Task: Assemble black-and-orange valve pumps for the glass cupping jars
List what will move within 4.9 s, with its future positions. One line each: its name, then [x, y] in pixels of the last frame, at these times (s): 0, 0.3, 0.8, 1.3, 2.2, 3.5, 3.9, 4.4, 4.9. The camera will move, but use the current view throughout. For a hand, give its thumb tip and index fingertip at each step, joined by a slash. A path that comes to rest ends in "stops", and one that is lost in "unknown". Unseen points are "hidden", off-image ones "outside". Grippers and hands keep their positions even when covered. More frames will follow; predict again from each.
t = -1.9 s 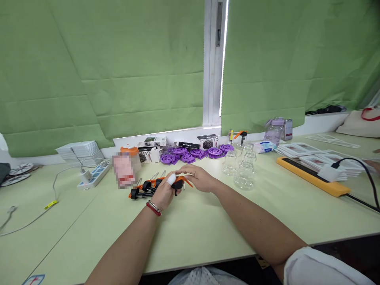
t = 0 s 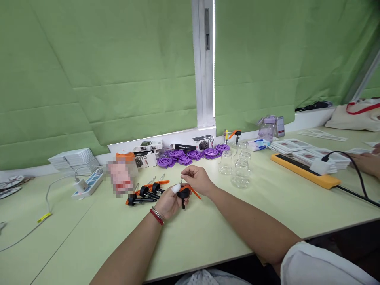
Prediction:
black-and-orange valve pump: [185, 193] [184, 193] [185, 194] [181, 190] [179, 189] [171, 185] [170, 185] [170, 185] [170, 181]
left hand: [182, 184]/[188, 184] [181, 183]/[188, 184] [183, 184]/[188, 187] [175, 178]/[182, 180] [185, 186]/[184, 184] [179, 190]/[172, 177] [177, 192]/[171, 176] [178, 191]/[171, 176] [183, 192]/[171, 173]
right hand: [182, 176]/[182, 175] [182, 175]/[183, 174] [180, 182]/[182, 180] [181, 199]/[175, 189] [189, 176]/[187, 173] [187, 190]/[183, 189] [186, 190]/[183, 189] [186, 193]/[176, 193] [181, 190]/[175, 187]

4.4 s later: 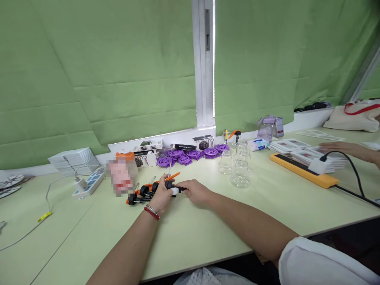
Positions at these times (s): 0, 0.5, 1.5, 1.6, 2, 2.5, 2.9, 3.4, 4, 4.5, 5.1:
black-and-orange valve pump: [170, 184] [170, 180] [171, 180] [171, 180] [173, 176] [176, 180] [177, 183] [172, 179] [178, 195] [180, 201] [181, 201]
left hand: [178, 190]/[172, 175] [183, 191]/[172, 172] [164, 181]/[168, 176] [164, 181]/[167, 177] [183, 194]/[172, 166] [187, 199]/[174, 167] [188, 197]/[177, 168] [183, 194]/[173, 167] [173, 178]/[185, 180] [178, 184]/[187, 187] [179, 185]/[185, 194]
right hand: [186, 192]/[176, 192] [181, 189]/[176, 186] [180, 190]/[177, 186] [180, 190]/[177, 186] [181, 186]/[177, 185] [179, 187]/[178, 188] [178, 188]/[176, 187] [181, 179]/[179, 182] [189, 186]/[187, 189] [183, 184]/[184, 183] [181, 195]/[180, 190]

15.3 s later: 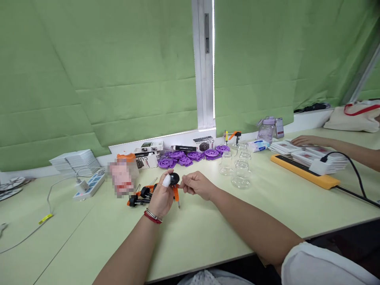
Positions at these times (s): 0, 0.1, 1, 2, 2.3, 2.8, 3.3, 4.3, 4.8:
black-and-orange valve pump: [175, 180] [178, 180] [184, 187] [190, 183] [190, 183] [192, 184] [190, 183] [192, 181] [192, 181]
bunch of black-and-orange valve pumps: [142, 196] [142, 196] [159, 193] [178, 189] [179, 188] [182, 189] [176, 189] stops
left hand: [170, 174]/[176, 171] [179, 179]/[178, 172] [155, 186]/[153, 189] [181, 189]/[181, 177] [181, 189]/[181, 177] [174, 186]/[175, 186] [161, 187]/[169, 179] [159, 188]/[163, 188] [161, 189]/[163, 188]
right hand: [182, 176]/[181, 188] [181, 176]/[179, 194] [187, 197]/[188, 186] [190, 195]/[185, 180] [190, 195]/[186, 179] [191, 193]/[188, 175] [191, 193]/[188, 176] [198, 179]/[197, 168] [200, 177]/[204, 185]

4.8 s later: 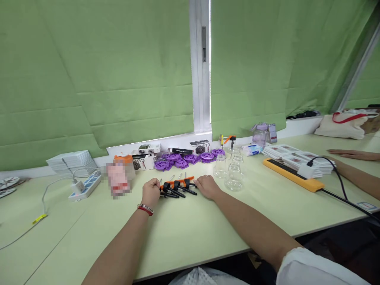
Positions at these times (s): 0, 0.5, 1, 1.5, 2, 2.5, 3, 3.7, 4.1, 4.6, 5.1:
black-and-orange valve pump: [188, 184] [188, 184] [188, 184] [188, 184] [188, 183] [188, 183] [188, 183] [178, 182] [178, 191] [177, 186] [177, 187]
left hand: [156, 191]/[158, 189] [152, 191]/[154, 189] [151, 190]/[155, 185] [151, 189]/[149, 186] [151, 179]/[152, 180] [152, 177]/[151, 186] [158, 180]/[156, 188] [173, 181]/[172, 177] [179, 186]/[178, 188] [161, 182]/[165, 191] [161, 183]/[165, 192]
right hand: [195, 179]/[199, 187] [194, 180]/[198, 187] [195, 180]/[199, 188] [195, 181]/[198, 187] [193, 188]/[196, 187] [193, 187]/[196, 186] [193, 186]/[196, 187] [183, 187]/[184, 185] [192, 200]/[195, 176] [229, 185]/[243, 173] [227, 187]/[237, 177]

